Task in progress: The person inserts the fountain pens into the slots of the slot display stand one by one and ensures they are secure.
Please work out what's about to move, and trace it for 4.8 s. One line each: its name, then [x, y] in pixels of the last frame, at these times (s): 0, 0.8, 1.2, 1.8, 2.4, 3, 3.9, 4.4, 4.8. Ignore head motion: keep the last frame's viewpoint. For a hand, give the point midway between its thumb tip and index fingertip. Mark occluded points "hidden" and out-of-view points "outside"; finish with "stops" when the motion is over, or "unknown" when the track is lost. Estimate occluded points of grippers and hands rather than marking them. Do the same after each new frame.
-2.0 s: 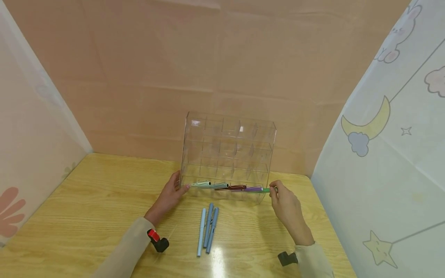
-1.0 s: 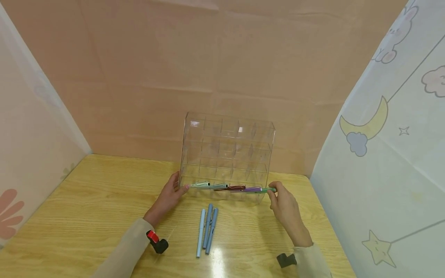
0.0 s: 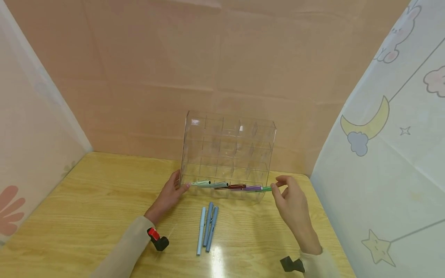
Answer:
blue fountain pen: [212, 229] [212, 229] [212, 229] [212, 229] [216, 232] [219, 233] [226, 228] [228, 224] [227, 213]
right hand: [280, 185] [233, 210] [223, 214] [217, 213] [220, 217] [221, 217] [230, 208] [233, 206] [233, 203]

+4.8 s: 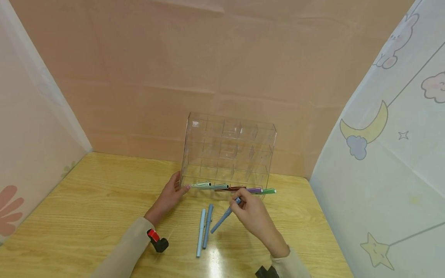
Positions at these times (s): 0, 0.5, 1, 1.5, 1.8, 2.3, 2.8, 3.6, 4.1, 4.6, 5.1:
blue fountain pen: [227, 215] [228, 205] [228, 191] [224, 171] [219, 162] [210, 160] [205, 163] [200, 164] [199, 162] [196, 155] [196, 155]
right hand: [234, 205] [235, 198] [238, 186] [235, 169] [230, 161] [218, 159] [213, 161] [209, 163] [209, 161] [221, 158] [215, 171]

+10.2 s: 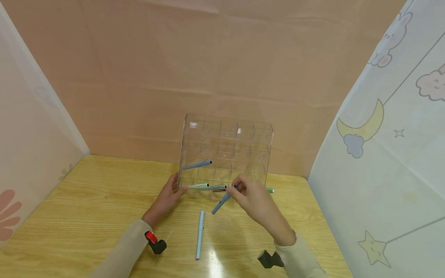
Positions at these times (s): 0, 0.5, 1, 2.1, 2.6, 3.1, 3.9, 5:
blue fountain pen: [225, 199] [227, 180] [231, 166] [220, 167] [216, 166] stops
right hand: [232, 193] [236, 174] [240, 162] [229, 166] [225, 165] [226, 165] stops

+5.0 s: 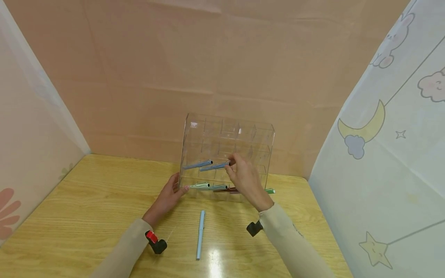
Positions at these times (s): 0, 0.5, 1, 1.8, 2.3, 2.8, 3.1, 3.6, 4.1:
right hand: [229, 164] [235, 163] [238, 172] [223, 201] [209, 214] [205, 218] stops

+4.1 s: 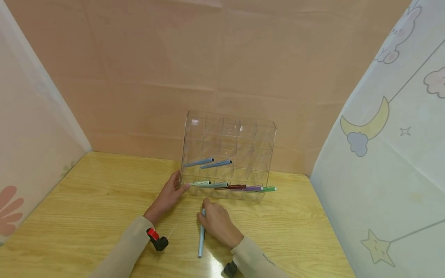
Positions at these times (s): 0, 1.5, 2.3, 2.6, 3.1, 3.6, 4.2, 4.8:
light blue fountain pen: [202, 232] [211, 215] [231, 190] [239, 183] [244, 173] [249, 162] [241, 161] [235, 164]
right hand: [203, 215] [218, 201] [241, 184] [250, 176] [256, 166] [259, 157] [251, 156] [245, 161]

